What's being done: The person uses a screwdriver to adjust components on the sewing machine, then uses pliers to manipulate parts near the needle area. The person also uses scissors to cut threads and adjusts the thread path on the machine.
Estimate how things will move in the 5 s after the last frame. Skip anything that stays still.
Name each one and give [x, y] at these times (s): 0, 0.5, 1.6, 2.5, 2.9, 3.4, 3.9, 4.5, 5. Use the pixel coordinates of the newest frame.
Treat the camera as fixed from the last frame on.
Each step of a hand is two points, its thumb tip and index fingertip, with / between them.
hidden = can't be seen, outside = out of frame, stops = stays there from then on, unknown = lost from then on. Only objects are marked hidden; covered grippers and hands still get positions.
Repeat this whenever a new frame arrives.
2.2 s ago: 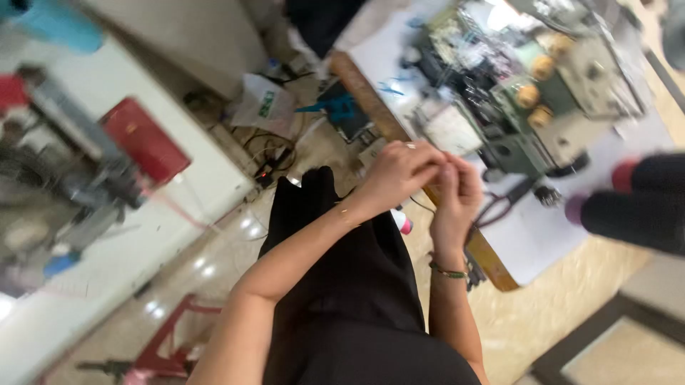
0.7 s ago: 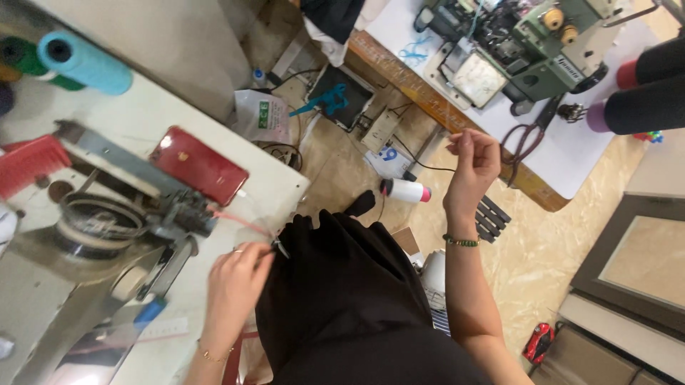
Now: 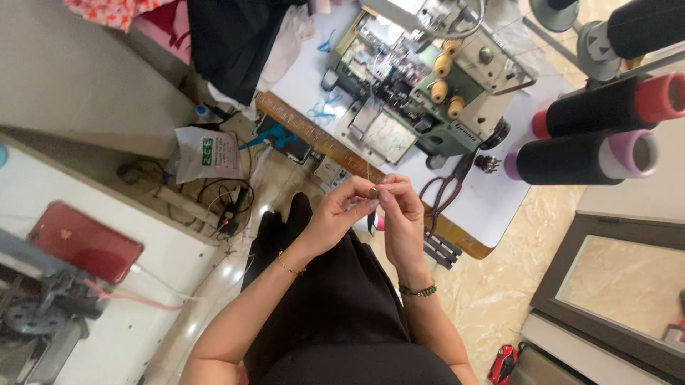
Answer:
metal tweezers: [371, 212] [368, 112] [371, 43] [361, 37] [362, 36] [363, 38] [362, 38] [362, 40] [363, 34]
thin strand of sewing thread: [369, 176] [382, 111] outside hidden hidden hidden hidden hidden hidden
left hand: [374, 201]/[376, 195] [369, 115]/[369, 115] outside [376, 16]/[383, 8] [373, 18]/[386, 3] [382, 21]/[387, 1] [380, 21]/[386, 13] [367, 7]/[378, 0] outside
right hand: [383, 193]/[380, 194] [368, 141]/[368, 127] [364, 78]/[370, 78] [355, 74]/[359, 75] [356, 74]/[360, 74] [356, 75]/[361, 74] [356, 75]/[360, 73] [355, 75]/[359, 74] [355, 69]/[358, 69]

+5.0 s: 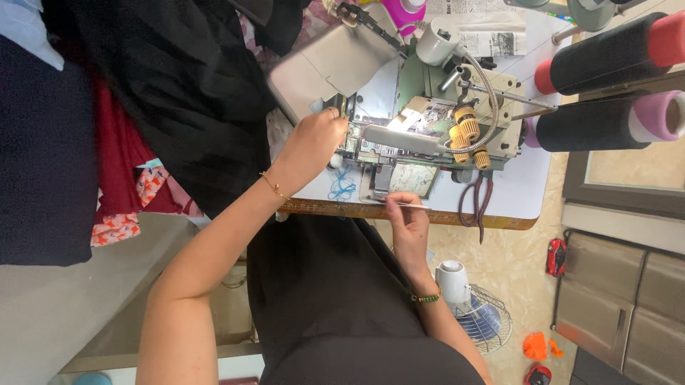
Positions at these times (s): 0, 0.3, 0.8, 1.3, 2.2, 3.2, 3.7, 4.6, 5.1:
metal tweezers: [398, 204] [390, 197] [368, 179] [362, 175] [393, 176] [401, 177] [409, 182] stops
thin strand of sewing thread: hidden hidden [337, 120] [334, 120] [364, 161] [374, 165] hidden hidden hidden
left hand: [342, 136]/[337, 136] [331, 136]/[327, 142] [345, 158]/[339, 158] [356, 160]/[356, 164] [354, 156]/[349, 152] [369, 170]/[368, 167] [363, 132]/[365, 127] [379, 138]/[381, 129] [375, 139]/[372, 133]
right hand: [387, 203]/[387, 198] [390, 189]/[376, 188] [361, 163]/[347, 154] [345, 175]/[341, 169] [377, 168]/[373, 168] [385, 167]/[383, 170] [400, 172]/[398, 165] [397, 182]/[394, 175] [406, 177]/[392, 173]

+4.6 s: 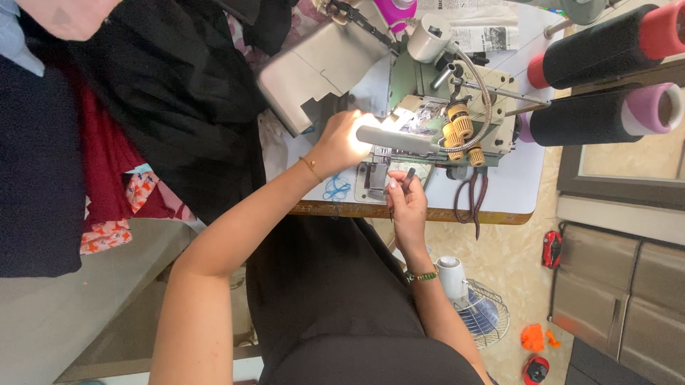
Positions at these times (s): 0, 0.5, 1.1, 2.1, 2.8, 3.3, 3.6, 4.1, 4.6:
metal tweezers: [402, 187] [403, 185] [396, 186] [391, 188] [394, 186] [433, 179] [436, 169] [435, 163] [432, 160]
left hand: [373, 138]/[376, 129] [370, 139]/[366, 133] [380, 152]/[376, 147] [385, 144]/[385, 136] [385, 148]/[382, 130] [386, 145]/[383, 130] [387, 141]/[385, 129] [386, 139]/[385, 124] [383, 136]/[382, 122]
right hand: [392, 182]/[389, 175] [402, 177]/[387, 173] [393, 179]/[380, 177] [387, 182]/[375, 180] [395, 178]/[383, 175] [445, 178]/[432, 167] [441, 171]/[443, 166] [437, 166]/[439, 165] [434, 163]/[435, 162]

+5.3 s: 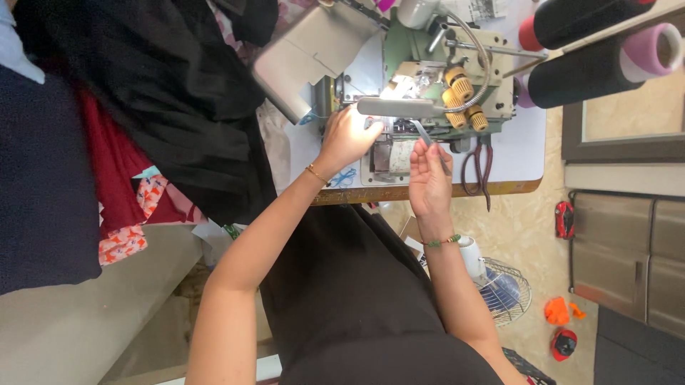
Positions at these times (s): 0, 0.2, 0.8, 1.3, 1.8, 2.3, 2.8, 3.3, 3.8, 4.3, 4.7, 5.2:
metal tweezers: [428, 141] [427, 142] [424, 139] [425, 140] [453, 152] [437, 150] [428, 149] [429, 148] [423, 152] stops
left hand: [381, 123]/[379, 110] [380, 122]/[373, 113] [382, 119]/[380, 107] [380, 119]/[380, 103] [381, 122]/[379, 109] [382, 125]/[380, 113] [385, 128]/[379, 120] [386, 128]/[378, 122] [388, 130]/[381, 126] [392, 142]/[387, 132] [392, 145]/[388, 132] [392, 144]/[385, 126]
right hand: [436, 149]/[437, 148] [431, 148]/[432, 147] [430, 146]/[432, 145] [431, 145]/[433, 144] [461, 153]/[462, 156] [447, 156]/[449, 159] [433, 159]/[435, 161] [425, 155]/[424, 144] [416, 161]/[414, 155] [417, 161]/[414, 155] [416, 156]/[413, 151] [420, 160]/[416, 158]

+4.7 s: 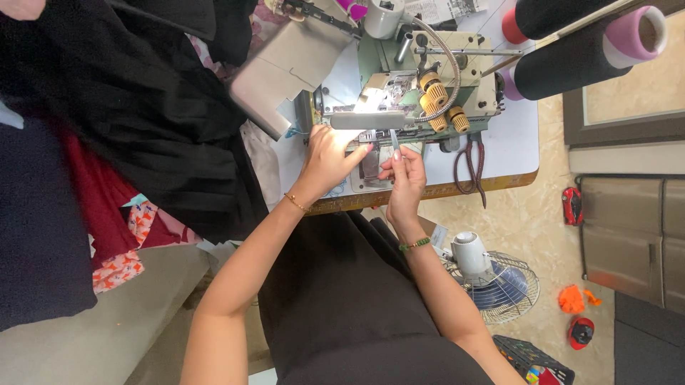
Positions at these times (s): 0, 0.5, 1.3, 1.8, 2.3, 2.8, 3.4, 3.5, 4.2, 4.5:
metal tweezers: [397, 151] [401, 152] [408, 151] [409, 149] [407, 148] [414, 157] [513, 143] [510, 136] [488, 137] [488, 137]
thin strand of sewing thread: hidden hidden hidden hidden hidden hidden [271, 163] [275, 167] [344, 223] [311, 221]
left hand: [368, 147]/[364, 134] [368, 146]/[360, 129] [363, 139]/[355, 124] [361, 130]/[353, 120] [366, 125]/[357, 122] [344, 134]/[335, 123] [260, 178]/[266, 178] [264, 186]/[271, 188] [313, 226]/[313, 236] [267, 192]/[271, 200]
right hand: [398, 155]/[396, 149] [403, 158]/[399, 157] [412, 160]/[409, 157] [413, 155]/[410, 155] [413, 154]/[409, 155] [420, 166]/[415, 163] [513, 154]/[518, 147] [508, 149]/[516, 143] [390, 154]/[363, 153] [356, 161]/[345, 156]

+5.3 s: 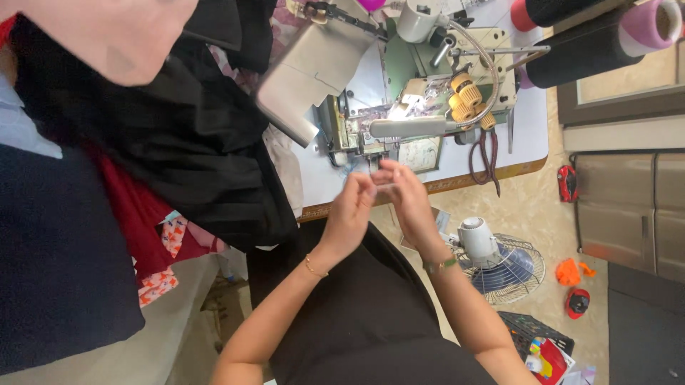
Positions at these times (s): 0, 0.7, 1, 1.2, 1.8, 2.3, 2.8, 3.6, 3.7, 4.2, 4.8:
thin strand of sewing thread: [375, 184] [391, 206] [391, 185] [382, 183] [372, 170] [356, 167] [363, 166] [399, 175] [397, 177] [404, 185] [413, 173]
left hand: [370, 187]/[367, 191] [315, 162]/[309, 161] [339, 170]/[332, 163] [383, 169]/[386, 170] [358, 155]/[371, 159] [346, 145]/[361, 144] [358, 161]/[360, 154] [393, 172]/[393, 172] [390, 175]/[387, 177] [399, 170]/[406, 149] [411, 165]/[412, 161]
right hand: [393, 175]/[380, 166] [391, 176]/[388, 173] [395, 181]/[391, 178] [387, 196]/[383, 192] [402, 176]/[390, 197] [361, 176]/[373, 186] [350, 188]/[353, 180] [410, 170]/[409, 167] [405, 180]/[403, 178] [408, 178]/[410, 176] [416, 168]/[415, 170]

